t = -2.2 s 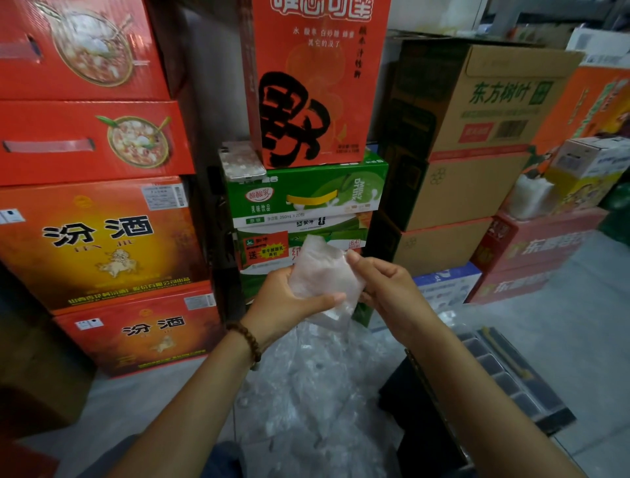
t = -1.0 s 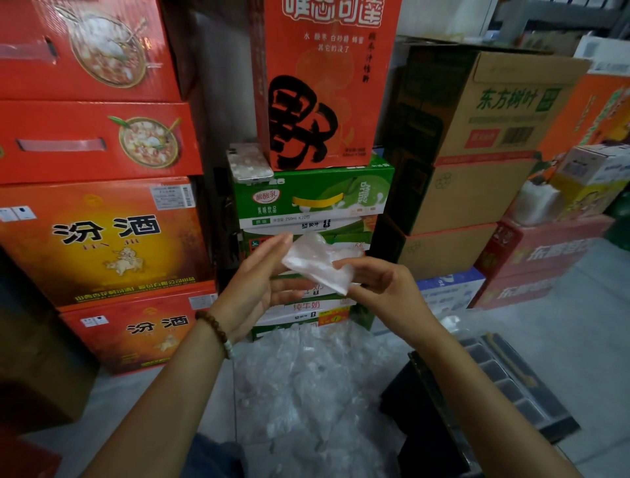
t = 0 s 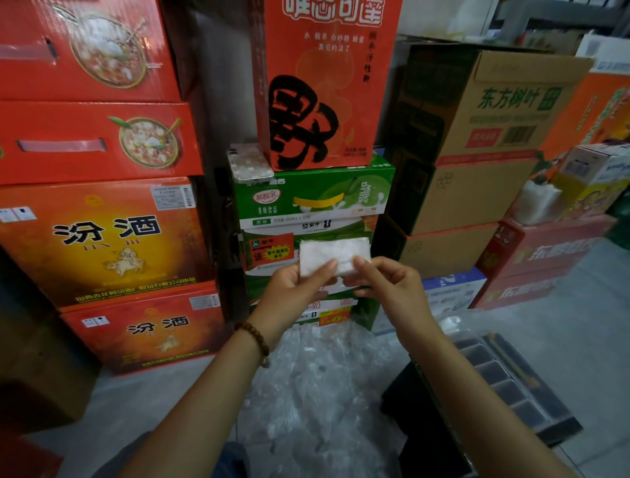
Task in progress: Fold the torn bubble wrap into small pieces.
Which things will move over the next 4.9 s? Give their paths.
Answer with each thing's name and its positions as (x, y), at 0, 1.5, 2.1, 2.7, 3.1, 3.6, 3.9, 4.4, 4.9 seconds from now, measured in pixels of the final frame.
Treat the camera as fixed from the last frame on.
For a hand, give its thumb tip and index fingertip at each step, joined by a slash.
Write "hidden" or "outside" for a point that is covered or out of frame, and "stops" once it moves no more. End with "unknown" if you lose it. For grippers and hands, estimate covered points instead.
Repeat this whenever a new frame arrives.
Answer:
thin translucent plastic bag: (335, 256) (335, 257) (322, 255) (342, 269) (343, 268) (342, 273) (337, 270) (333, 274) (336, 268)
left hand: (333, 261)/(338, 260) (342, 256)/(337, 249) (326, 249)/(322, 245) (352, 262)/(343, 256) (325, 245)/(333, 248) (332, 246)/(332, 245) (327, 260)/(328, 257) (326, 263)/(316, 248) (331, 261)/(324, 242)
right hand: (355, 258)/(348, 270) (357, 249)/(356, 226) (344, 265)/(341, 267) (364, 250)/(356, 259) (367, 249)/(362, 266) (365, 248)/(364, 268) (342, 278)/(336, 275) (347, 270)/(353, 256) (346, 275)/(346, 259)

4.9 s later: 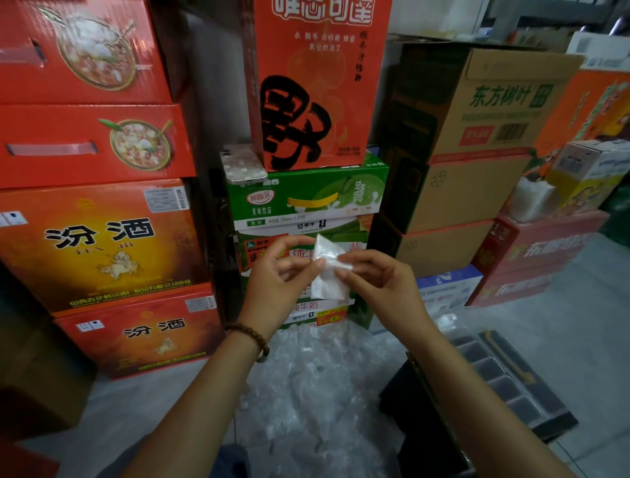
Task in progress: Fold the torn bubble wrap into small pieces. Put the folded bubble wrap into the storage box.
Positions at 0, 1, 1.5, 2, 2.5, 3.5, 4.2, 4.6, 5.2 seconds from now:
thin translucent plastic bag: (330, 268) (335, 267) (364, 258) (447, 285) (462, 310) (446, 320) (444, 324) stops
left hand: (324, 261)/(317, 241) (333, 263)/(335, 263) (354, 252)/(362, 262) (431, 278)/(436, 285) (456, 307)/(452, 305) (444, 323)/(441, 314) (440, 323)/(435, 318) (437, 320)/(433, 318) (396, 320)/(395, 318)
right hand: (340, 274)/(339, 259) (346, 264)/(340, 264) (372, 268)/(361, 260) (451, 294)/(448, 292) (471, 312)/(471, 310) (457, 319)/(452, 310) (450, 320)/(451, 316) (446, 318)/(450, 318) (443, 297)/(430, 309)

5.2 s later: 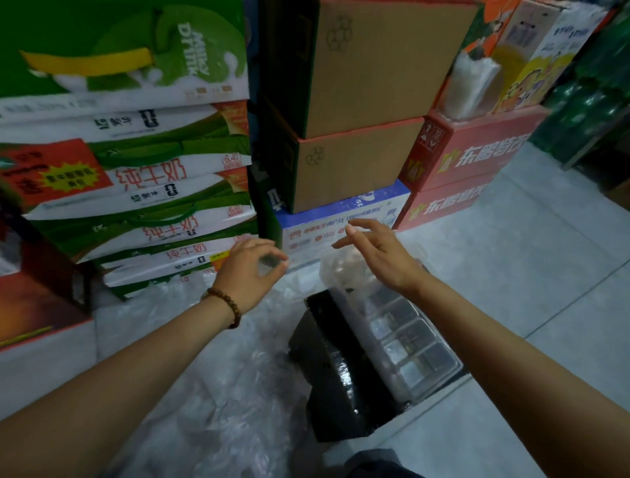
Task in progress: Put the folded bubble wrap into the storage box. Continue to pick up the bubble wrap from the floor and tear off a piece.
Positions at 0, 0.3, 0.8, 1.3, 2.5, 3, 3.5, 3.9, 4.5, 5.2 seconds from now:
thin translucent plastic bag: hidden hidden (218, 359) (189, 307) (8, 256) (43, 242) (12, 245) (26, 242) outside (46, 337)
left hand: (287, 263)/(287, 260) (205, 303)/(200, 297) (215, 345)/(201, 349) (164, 260)/(168, 274) outside outside outside outside outside outside/(15, 214)
right hand: (345, 226)/(331, 245) (240, 278)/(243, 279) (225, 334)/(246, 328) (205, 270)/(215, 277) (173, 199)/(169, 211) (281, 155)/(279, 147) (180, 187)/(169, 189) (126, 238)/(146, 256) (190, 243)/(183, 255) (215, 242)/(229, 246)

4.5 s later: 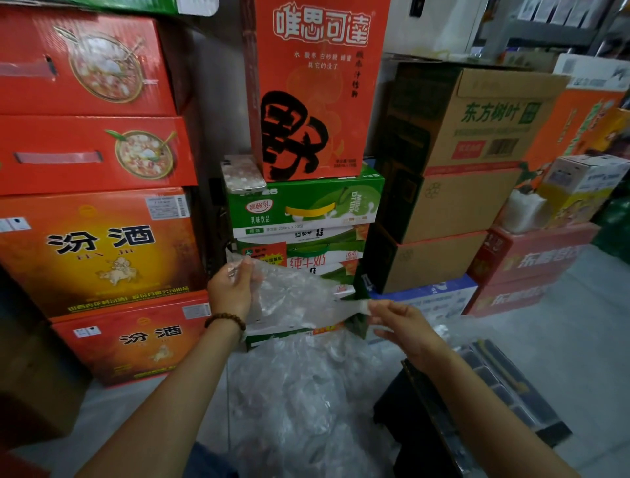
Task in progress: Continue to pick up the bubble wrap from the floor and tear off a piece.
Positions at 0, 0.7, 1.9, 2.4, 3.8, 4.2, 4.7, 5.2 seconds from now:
thin translucent plastic bag: (293, 299) (321, 340) (342, 325) (333, 323) (348, 314) (349, 315) (362, 296) (363, 275)
left hand: (247, 256)/(254, 264) (305, 276)/(304, 283) (294, 250)/(303, 260) (293, 252)/(299, 257) (331, 263)/(341, 261) (327, 263)/(331, 264) (326, 273)/(325, 297) (345, 277)/(354, 279)
right hand: (368, 305)/(364, 311) (387, 305)/(384, 309) (386, 260)/(399, 291) (381, 265)/(356, 266) (361, 267)/(347, 267) (358, 268)/(348, 265) (387, 242)/(373, 241) (408, 235)/(383, 231)

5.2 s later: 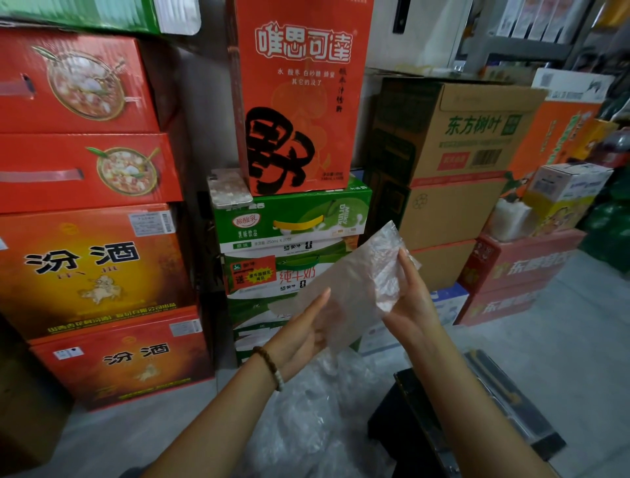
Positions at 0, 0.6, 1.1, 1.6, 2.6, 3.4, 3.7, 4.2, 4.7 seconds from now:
thin translucent plastic bag: (349, 291) (343, 288) (350, 301) (336, 333) (334, 291) (318, 305) (323, 312) (322, 324) (319, 324)
left hand: (331, 293)/(341, 294) (298, 283)/(302, 288) (330, 305)/(328, 300) (319, 316)/(326, 323) (325, 308)/(322, 297) (296, 279)/(305, 277) (301, 283)/(298, 261) (304, 288)/(306, 283) (303, 287)/(303, 285)
right hand: (394, 249)/(369, 245) (404, 248)/(388, 245) (381, 257)/(364, 255) (381, 272)/(379, 288) (368, 272)/(348, 275) (340, 290)/(334, 290) (347, 284)/(352, 272) (343, 293)/(340, 283) (342, 292)/(341, 291)

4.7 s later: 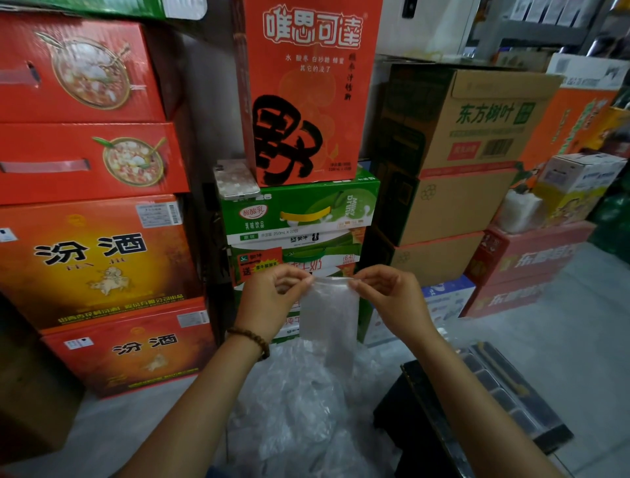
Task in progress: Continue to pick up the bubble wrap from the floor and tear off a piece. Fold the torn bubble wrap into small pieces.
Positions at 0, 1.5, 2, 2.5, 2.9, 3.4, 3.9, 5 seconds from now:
thin translucent plastic bag: (329, 315) (322, 303) (322, 284) (327, 279) (345, 300) (331, 304) (319, 307) (309, 288)
left hand: (312, 278)/(312, 277) (290, 256)/(294, 280) (314, 277)/(315, 280) (291, 265)/(292, 268) (327, 288)/(330, 265) (317, 281)/(325, 273) (315, 276)/(320, 278) (316, 277)/(312, 276)
right hand: (351, 283)/(350, 282) (349, 263)/(347, 284) (338, 265)/(337, 293) (335, 277)/(329, 283) (340, 278)/(322, 276) (337, 281)/(317, 284) (337, 288)/(338, 278) (325, 294)/(342, 281)

